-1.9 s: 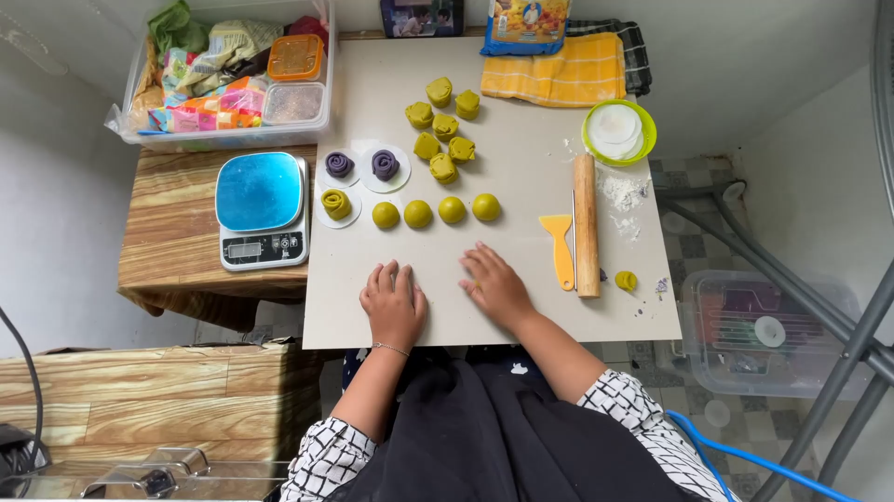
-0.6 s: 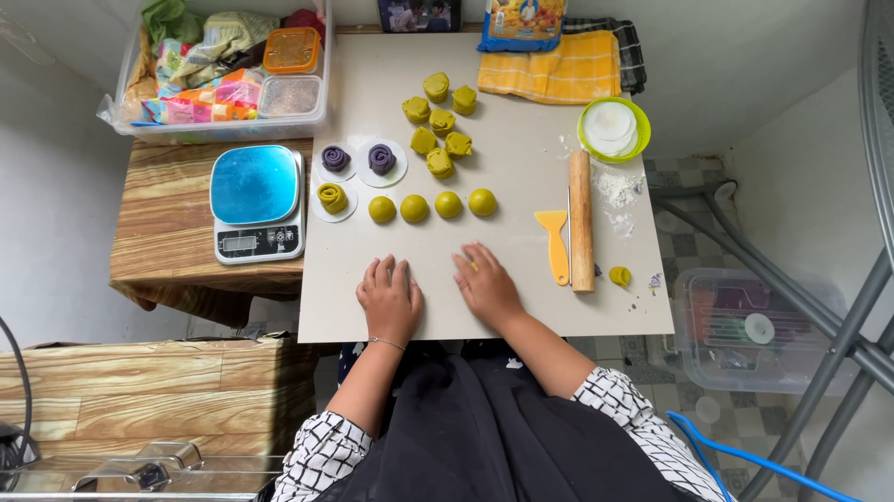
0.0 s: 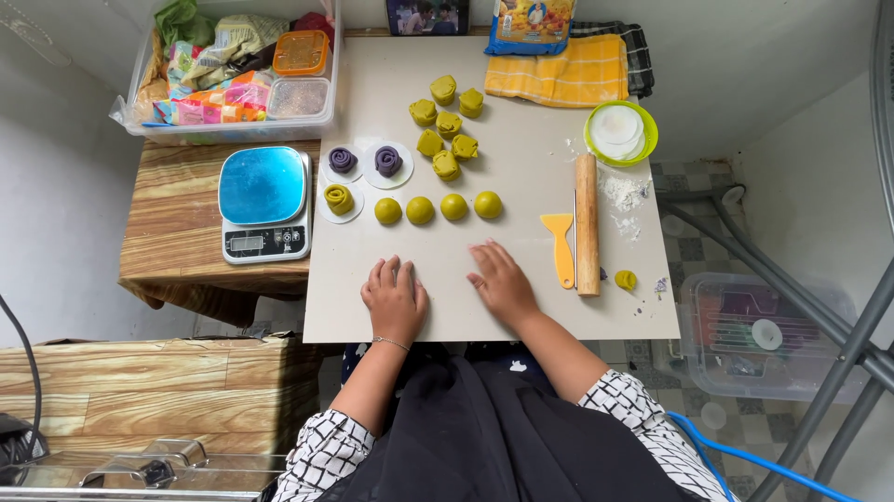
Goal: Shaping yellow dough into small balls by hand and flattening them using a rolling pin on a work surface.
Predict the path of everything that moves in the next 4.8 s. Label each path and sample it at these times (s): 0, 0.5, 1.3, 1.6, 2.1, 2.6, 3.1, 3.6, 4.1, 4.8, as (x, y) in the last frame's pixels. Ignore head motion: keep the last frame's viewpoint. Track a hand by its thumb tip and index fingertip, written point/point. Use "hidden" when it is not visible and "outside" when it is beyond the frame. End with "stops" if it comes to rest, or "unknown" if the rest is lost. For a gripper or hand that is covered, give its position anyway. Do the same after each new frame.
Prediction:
smooth yellow dough ball: (494, 279) (504, 287) (491, 277) (494, 297) (494, 287) (494, 278) (507, 287) (488, 295) hidden hidden
right hand: (467, 275)/(471, 249) (489, 289)/(497, 266) (476, 273)/(481, 254) (492, 308)/(486, 283) (457, 301)/(451, 275) (476, 279)/(484, 253) (499, 303)/(509, 269) (488, 310)/(486, 278) (463, 300)/(456, 280) (464, 301)/(461, 283)

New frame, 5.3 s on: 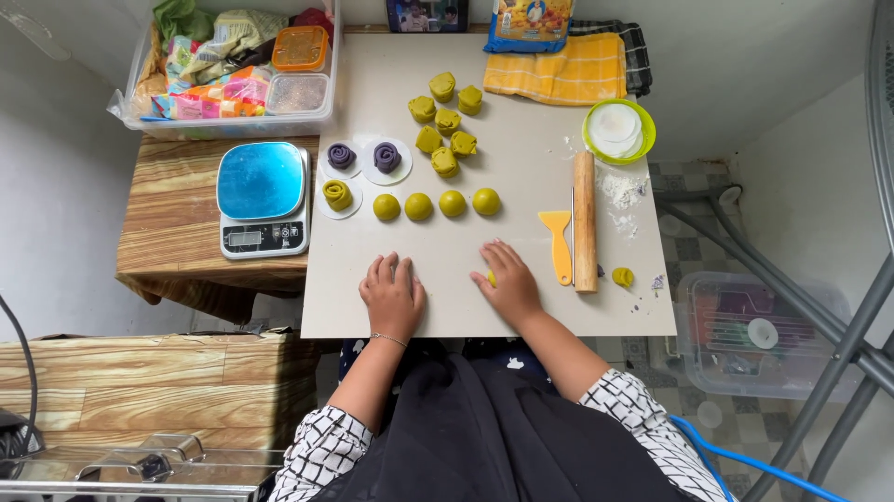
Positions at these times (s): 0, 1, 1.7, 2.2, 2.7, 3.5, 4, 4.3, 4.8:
smooth yellow dough ball: (493, 279) (491, 296) (494, 291) (489, 284) (484, 278) (479, 292) (483, 282) (495, 292) (485, 287)
right hand: (472, 275)/(482, 251) (486, 309)/(484, 282) (493, 306)/(488, 280) (473, 301)/(468, 276) (465, 274)/(470, 247) (472, 299)/(467, 275) (461, 278)/(465, 248) (491, 304)/(487, 279) (469, 291)/(472, 260)

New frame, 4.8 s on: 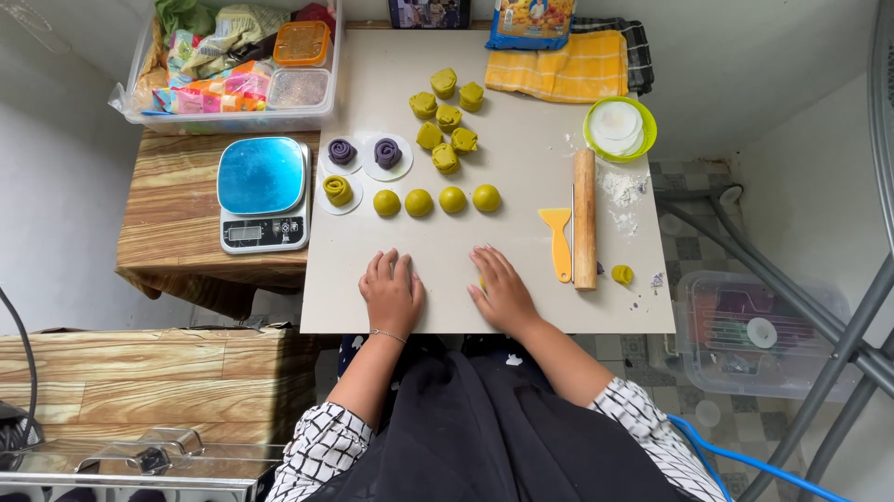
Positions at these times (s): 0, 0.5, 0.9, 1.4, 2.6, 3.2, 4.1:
left hand: (412, 279)/(408, 259) (412, 278)/(408, 259) (413, 277)/(408, 259) (412, 278)/(408, 260) (412, 279)/(407, 261) (410, 279)/(407, 261) (477, 306)/(482, 279)
right hand: (469, 286)/(471, 256) (473, 276)/(483, 242) (494, 296)/(505, 262) (482, 315)/(496, 268) (472, 299)/(492, 265) (485, 304)/(484, 268) (483, 305)/(489, 274)

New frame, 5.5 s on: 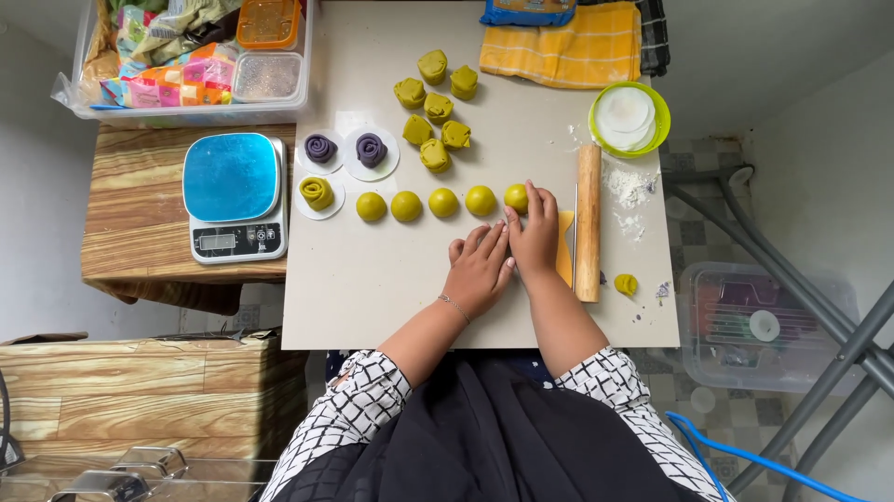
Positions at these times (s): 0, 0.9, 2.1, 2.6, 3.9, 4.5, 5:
rough yellow dough piece: (434, 155) (434, 155) (434, 149) (438, 153) (472, 280) (468, 290) (473, 285)
left hand: (512, 262)/(508, 230) (504, 260)/(505, 239) (428, 163)/(428, 150) (409, 169)/(401, 141) (465, 276)/(468, 275) (452, 274)/(455, 273) (464, 286)/(468, 274)
right hand: (508, 208)/(528, 184) (512, 210)/(537, 186) (440, 166)/(447, 147) (443, 154)/(450, 129) (469, 287)/(463, 267) (449, 318)/(465, 266) (473, 296)/(474, 276)

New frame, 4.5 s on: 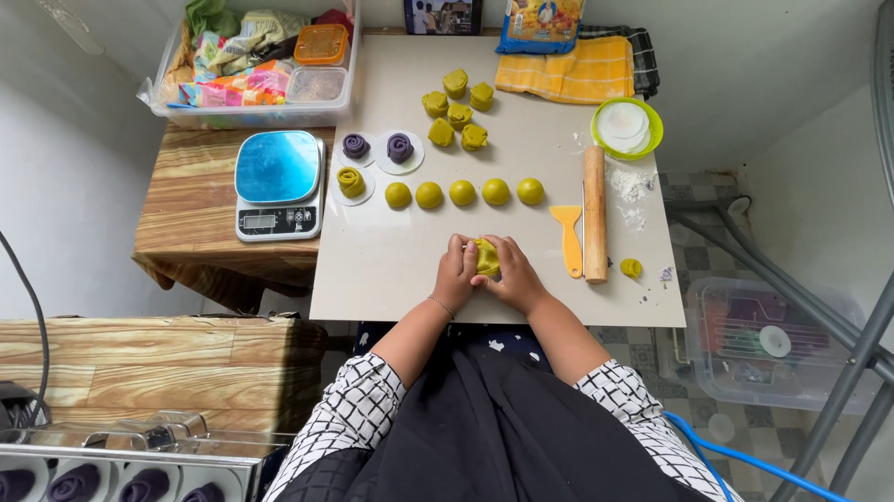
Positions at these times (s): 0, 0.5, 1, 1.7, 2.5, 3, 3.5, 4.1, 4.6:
left hand: (470, 244)/(472, 246) (482, 250)/(485, 244) (479, 256)/(481, 244) (480, 251)/(476, 228) (485, 257)/(480, 253) (471, 244)/(482, 237) (480, 252)/(479, 241) (467, 242)/(470, 228) (492, 262)/(483, 228)
right hand: (468, 280)/(482, 235) (490, 262)/(490, 249) (497, 256)/(491, 237) (494, 250)/(492, 249) (489, 252)/(491, 250) (494, 255)/(483, 246) (482, 263)/(483, 235) (490, 250)/(490, 238) (517, 231)/(507, 223)

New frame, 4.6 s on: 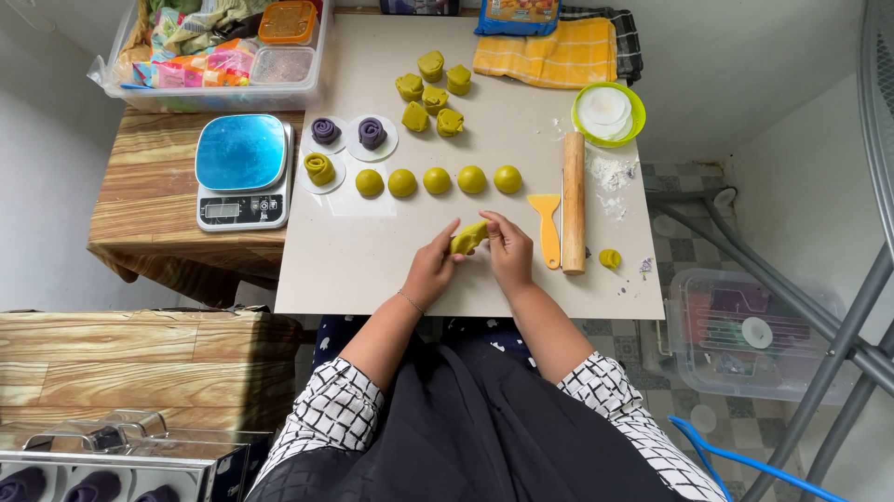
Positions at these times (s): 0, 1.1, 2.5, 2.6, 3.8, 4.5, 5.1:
rough yellow dough piece: (469, 237) (474, 240) (473, 252) (473, 252) (450, 256) stops
wooden rolling pin: (573, 202) (573, 202) (573, 202) (574, 200) (446, 241) (456, 239) (454, 247)
left hand: (465, 255)/(456, 219) (475, 268)/(459, 220) (469, 263)/(473, 235) (473, 266)/(473, 236) (416, 221)/(410, 204) (429, 198)/(426, 177) (424, 212)/(419, 188)
right hand: (490, 222)/(480, 214) (465, 245)/(463, 233) (532, 221)/(547, 198) (547, 223)/(580, 207) (483, 266)/(471, 238) (477, 196)/(487, 179) (481, 222)/(486, 197)

